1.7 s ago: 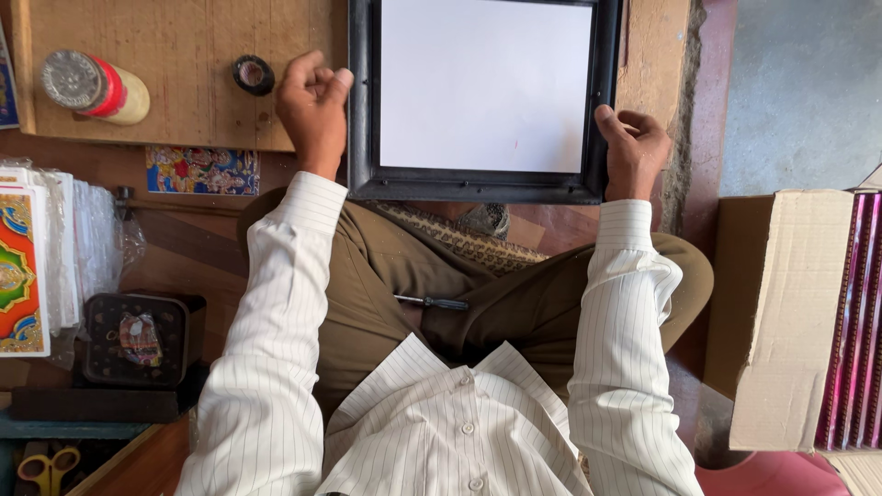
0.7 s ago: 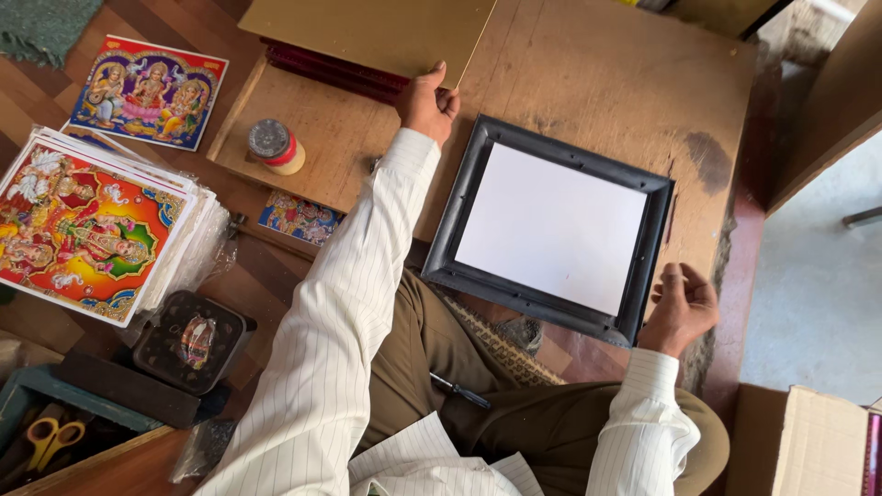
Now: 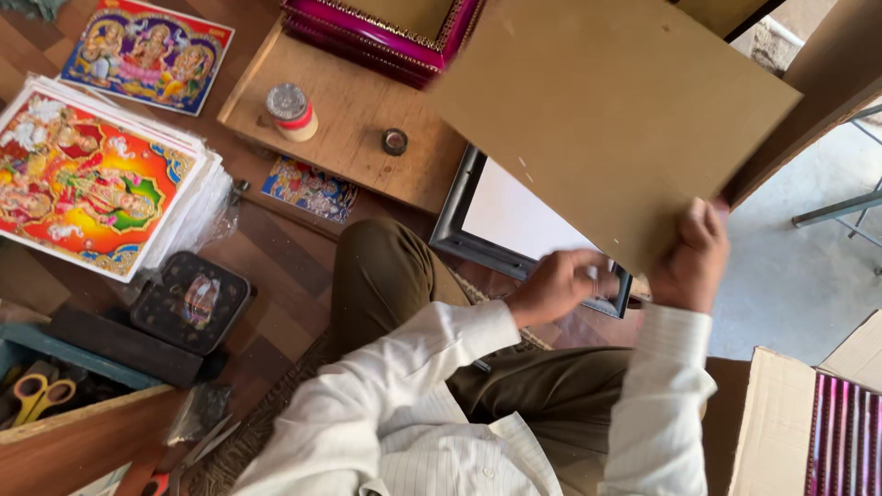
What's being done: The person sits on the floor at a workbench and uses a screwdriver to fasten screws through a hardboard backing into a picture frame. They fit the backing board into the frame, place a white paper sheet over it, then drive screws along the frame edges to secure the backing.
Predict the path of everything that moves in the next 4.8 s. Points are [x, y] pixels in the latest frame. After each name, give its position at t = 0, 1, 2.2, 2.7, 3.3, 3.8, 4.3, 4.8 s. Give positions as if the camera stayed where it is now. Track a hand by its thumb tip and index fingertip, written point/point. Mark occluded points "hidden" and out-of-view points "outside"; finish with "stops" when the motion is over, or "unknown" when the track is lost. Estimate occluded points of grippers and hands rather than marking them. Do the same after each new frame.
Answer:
brown hardboard backing: [613, 117] [574, 208] [551, 203] [543, 201] [543, 206] [539, 195] [545, 192] [545, 190]
left hand: [610, 283]/[609, 269] [464, 164]/[463, 160] [464, 182]/[456, 162] [452, 184]/[447, 166] [450, 185]/[442, 179] [451, 160]/[444, 148] [494, 216]/[503, 183] [502, 254]/[519, 223]
right hand: [695, 199]/[687, 203] [686, 254]/[672, 241] [641, 255]/[642, 263] [618, 261]/[634, 253] [626, 259]/[628, 264] [627, 233]/[631, 238] [542, 264]/[570, 228] [536, 268]/[559, 229]

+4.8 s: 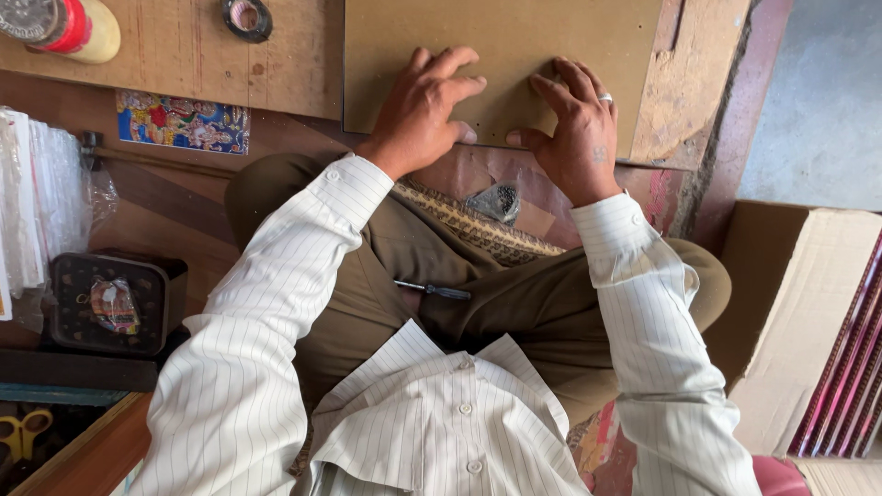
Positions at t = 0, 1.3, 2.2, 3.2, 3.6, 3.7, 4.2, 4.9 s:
small screw: hidden hidden [482, 172] [481, 188] [475, 178] [478, 178] [501, 116] [491, 109]
left hand: [467, 131]/[480, 83] [463, 140]/[485, 95] [476, 162]/[482, 142] [468, 176]/[476, 180] [466, 167]/[477, 173] [467, 166]/[477, 173] [479, 105]/[486, 94] [475, 98]/[494, 89]
right hand: [514, 140]/[537, 78] [510, 211]/[514, 215] [496, 176]/[482, 182] [491, 188]/[486, 182] [484, 189]/[484, 178] [486, 188]/[485, 178] [515, 123]/[511, 114] [509, 116]/[505, 106]

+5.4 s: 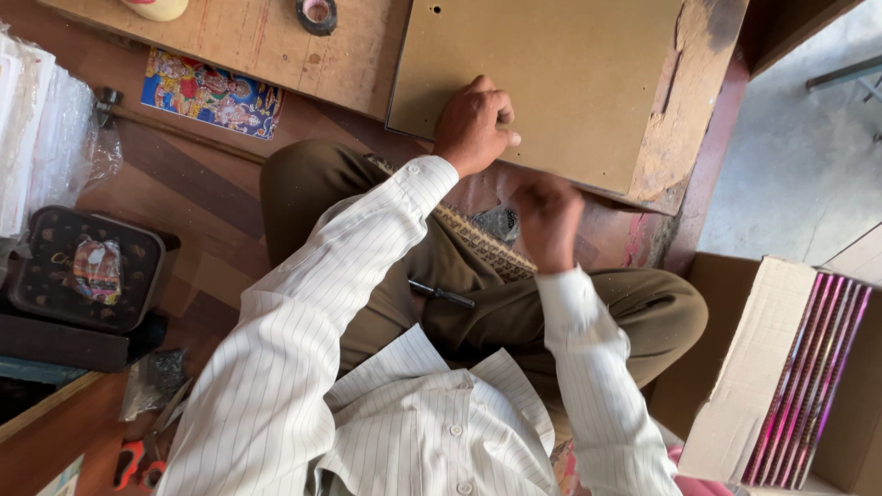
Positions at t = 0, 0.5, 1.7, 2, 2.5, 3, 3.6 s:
black-handled screwdriver: [442, 293] [513, 269] [559, 149] [554, 148] [550, 147] [548, 135] [550, 135]
left hand: [508, 137]/[501, 124] [493, 132]/[491, 127] stops
right hand: [512, 193]/[507, 185] [505, 273]/[509, 256] [550, 143]/[582, 108] [547, 144]/[577, 110] [544, 142]/[571, 110] [535, 129]/[565, 94] [534, 126]/[570, 91]

